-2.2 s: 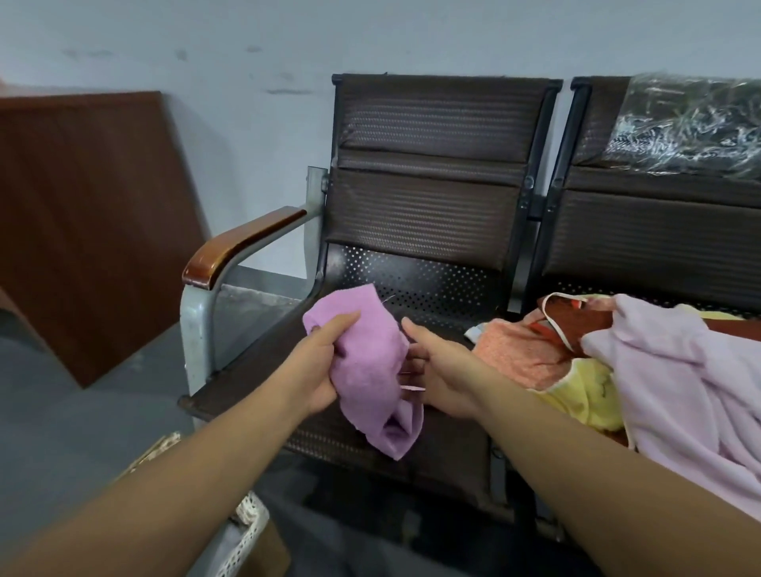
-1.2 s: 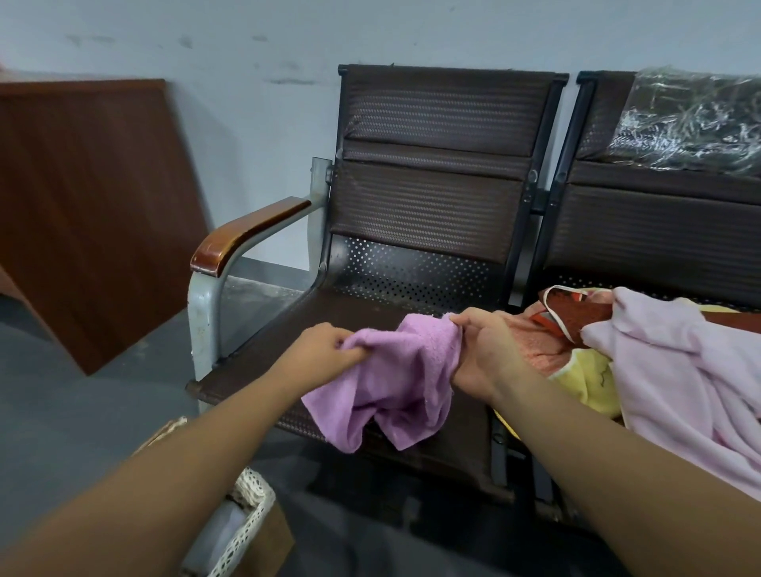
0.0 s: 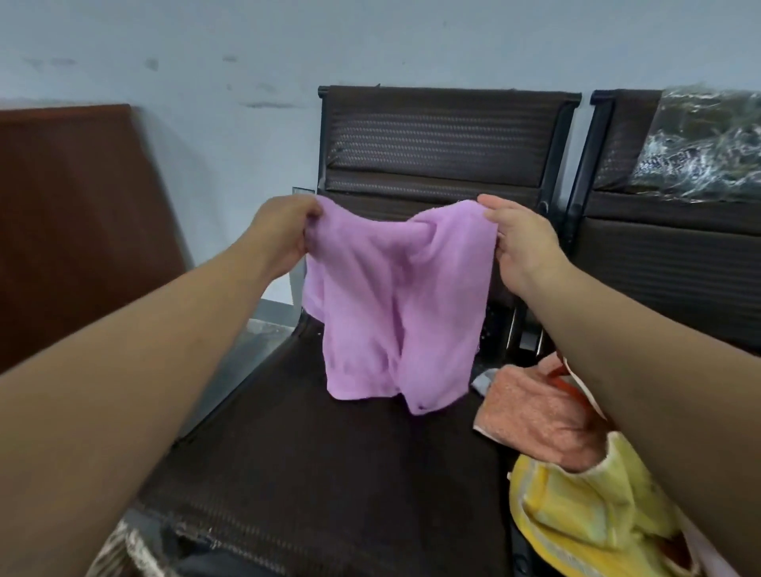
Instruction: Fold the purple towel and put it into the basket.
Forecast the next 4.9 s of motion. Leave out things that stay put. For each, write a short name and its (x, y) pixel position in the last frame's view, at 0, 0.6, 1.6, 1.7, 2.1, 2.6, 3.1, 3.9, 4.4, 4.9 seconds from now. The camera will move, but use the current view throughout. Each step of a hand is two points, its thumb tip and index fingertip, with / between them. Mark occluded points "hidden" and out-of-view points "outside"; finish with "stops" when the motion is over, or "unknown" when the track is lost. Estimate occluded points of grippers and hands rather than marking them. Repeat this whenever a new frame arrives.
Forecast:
purple towel: (401, 297) (379, 474) (384, 503) (384, 500) (389, 507) (385, 514) (379, 507) (380, 517) (386, 500) (395, 517)
left hand: (319, 220)/(329, 215) (239, 506)/(234, 526) (336, 423)/(333, 404) (335, 406)/(334, 388) (350, 423)/(340, 417) (331, 405)/(324, 389) (340, 378)/(339, 376) (316, 475)/(305, 477) (340, 382)/(338, 388) (355, 406)/(353, 397)
right hand: (482, 224)/(477, 202) (505, 517)/(505, 517) (402, 428)/(410, 408) (400, 405)/(408, 386) (401, 411)/(407, 412) (403, 431)/(409, 442) (402, 402)/(396, 400) (435, 464)/(453, 455) (461, 409)/(480, 421) (452, 413)/(455, 409)

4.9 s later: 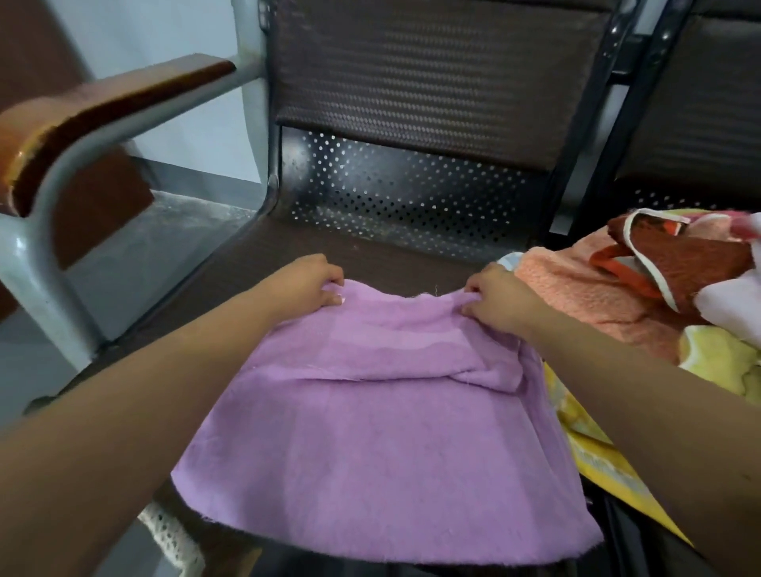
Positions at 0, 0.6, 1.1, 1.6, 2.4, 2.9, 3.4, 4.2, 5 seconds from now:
purple towel: (392, 419) (391, 427) (383, 552) (426, 340) outside (368, 432) (372, 531) (354, 378) (393, 402)
left hand: (341, 298)/(339, 287) (283, 287)/(267, 285) (170, 218)/(94, 243) outside outside (199, 390)/(181, 404) (201, 456)/(173, 481) (264, 345)/(221, 342) (367, 306)/(354, 332)
right hand: (463, 305)/(467, 300) (501, 289)/(516, 294) (632, 262)/(622, 274) outside/(753, 56) outside (556, 377)/(561, 392) (549, 454)/(549, 450) (365, 387)/(374, 343) (415, 313)/(393, 344)

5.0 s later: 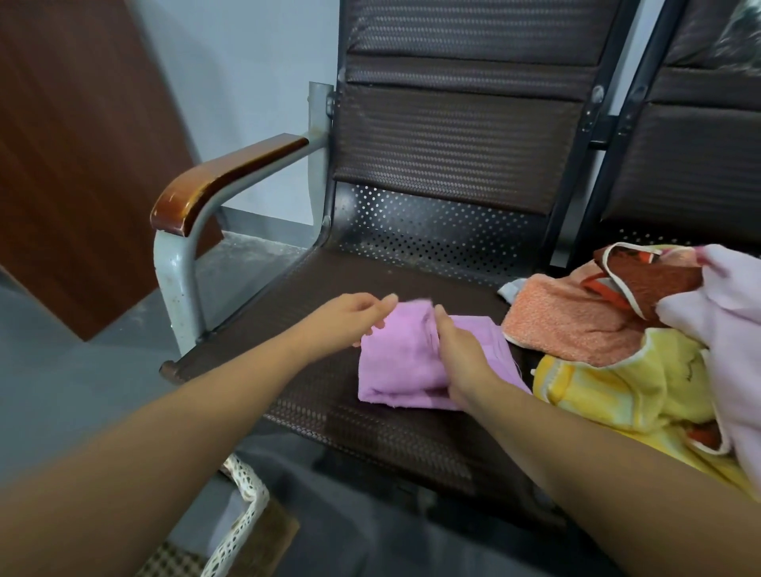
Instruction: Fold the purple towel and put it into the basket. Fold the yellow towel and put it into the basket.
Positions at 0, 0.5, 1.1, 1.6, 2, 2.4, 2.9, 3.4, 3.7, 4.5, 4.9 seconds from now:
purple towel: (416, 359) (418, 348) (377, 367) (426, 362) (373, 328) (72, 406) outside outside outside hidden hidden
yellow striped towel: (630, 393) (630, 393) (630, 393) (630, 393) (630, 393) (630, 393) (630, 393) (630, 393) (630, 393) (630, 393) (663, 428)
pale pink towel: (725, 327) (725, 327) (725, 327) (725, 327) (725, 327) (725, 327) (725, 327) (725, 327) (725, 327) (725, 327) outside
left hand: (400, 296)/(390, 321) (382, 348)/(357, 353) (366, 302)/(360, 308) (402, 333)/(389, 340) (366, 296)/(364, 293) (88, 366)/(120, 359) outside/(106, 573) (100, 554)/(111, 558) (85, 442)/(81, 460) (594, 308)/(577, 295) (655, 348)/(647, 364)
right hand: (434, 312)/(418, 337) (419, 359)/(418, 348) (392, 316)/(379, 346) (452, 332)/(446, 348) (400, 303)/(392, 312) (149, 356)/(156, 360) (134, 563)/(134, 555) (132, 516)/(156, 496) (112, 441)/(141, 424) (680, 302)/(695, 277) (717, 337)/(707, 333)

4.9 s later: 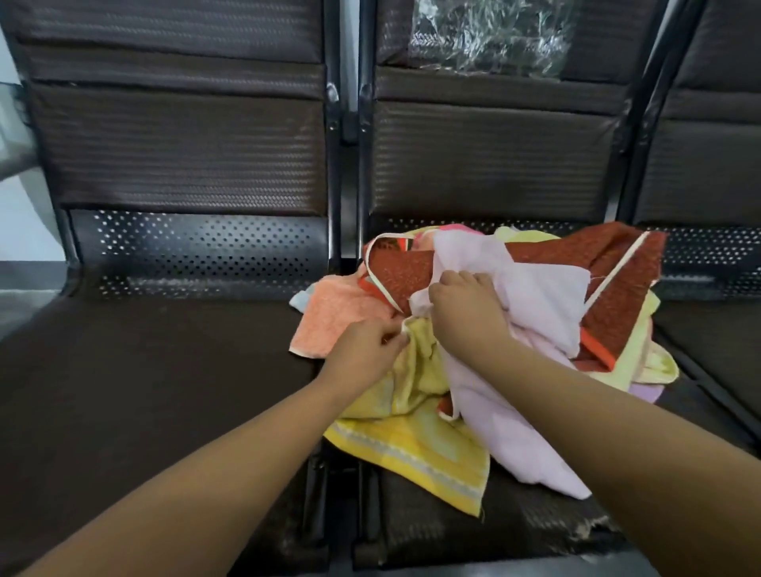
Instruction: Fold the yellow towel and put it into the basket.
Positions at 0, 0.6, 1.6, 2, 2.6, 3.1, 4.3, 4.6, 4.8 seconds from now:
yellow striped towel: (410, 410) (317, 471) (201, 433) (213, 432) (45, 551) (67, 519) (76, 520) (84, 493) (41, 441)
pale pink towel: (517, 339) (512, 456) (452, 402) (446, 386) (447, 389) (437, 386) stops
left hand: (401, 335)/(394, 352) (289, 302)/(270, 322) (181, 418)/(189, 391) (372, 402)/(370, 388) (10, 459)/(111, 412) (27, 375)/(63, 301) outside outside outside
right hand: (446, 311)/(441, 308) (432, 285)/(430, 266) (411, 361)/(398, 331) (415, 393)/(406, 363) (422, 400)/(398, 340) (95, 303)/(101, 330) (190, 344)/(191, 354) (233, 317)/(254, 324) (252, 254)/(235, 260)

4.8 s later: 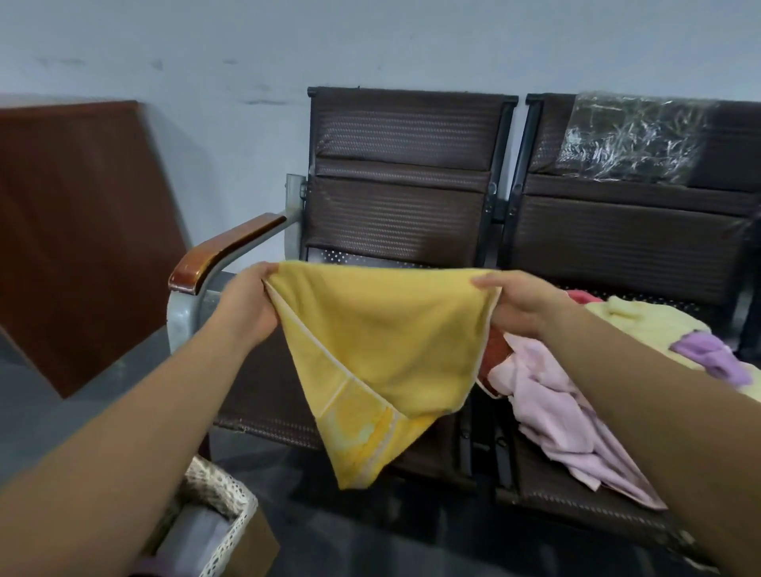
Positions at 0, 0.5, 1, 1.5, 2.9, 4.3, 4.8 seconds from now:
yellow striped towel: (378, 351) (389, 313) (380, 339) (364, 255) (361, 395) (353, 388) (345, 390)
left hand: (276, 270)/(291, 270) (259, 241)/(276, 240) (271, 280)/(277, 265) (249, 189)/(265, 177) (326, 472)/(324, 408) (279, 407)/(293, 397) (271, 393)/(264, 398)
right hand: (473, 283)/(458, 286) (481, 235)/(481, 239) (469, 280)/(466, 265) (459, 201)/(453, 191) (389, 436)/(398, 407) (428, 421)/(429, 406) (434, 380)/(436, 375)

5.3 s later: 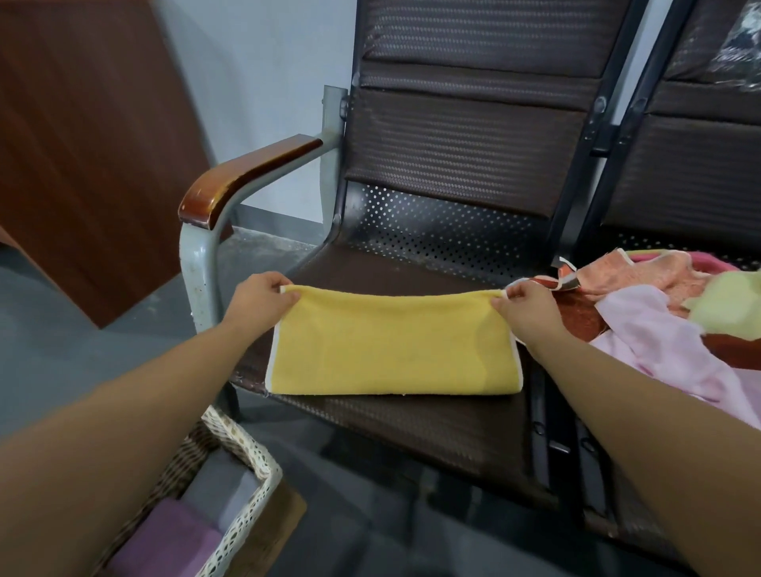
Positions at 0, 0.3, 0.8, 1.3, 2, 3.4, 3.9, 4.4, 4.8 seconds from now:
yellow striped towel: (395, 343) (389, 343) (376, 338) (388, 338) (406, 344) (427, 339) (372, 309) (132, 400) (118, 559)
left hand: (296, 288)/(293, 287) (305, 294)/(303, 294) (317, 323)/(291, 326) (320, 309)/(312, 308) (386, 342)/(381, 308) (397, 320)/(387, 319) (362, 293)/(365, 280) (99, 393)/(135, 371) (83, 568)/(106, 540)
right hand: (493, 294)/(499, 295) (479, 305)/(479, 305) (387, 333)/(399, 310) (371, 343)/(376, 333) (413, 336)/(408, 319) (426, 327)/(443, 324) (391, 282)/(393, 295) (133, 374)/(164, 367) (106, 533)/(139, 495)

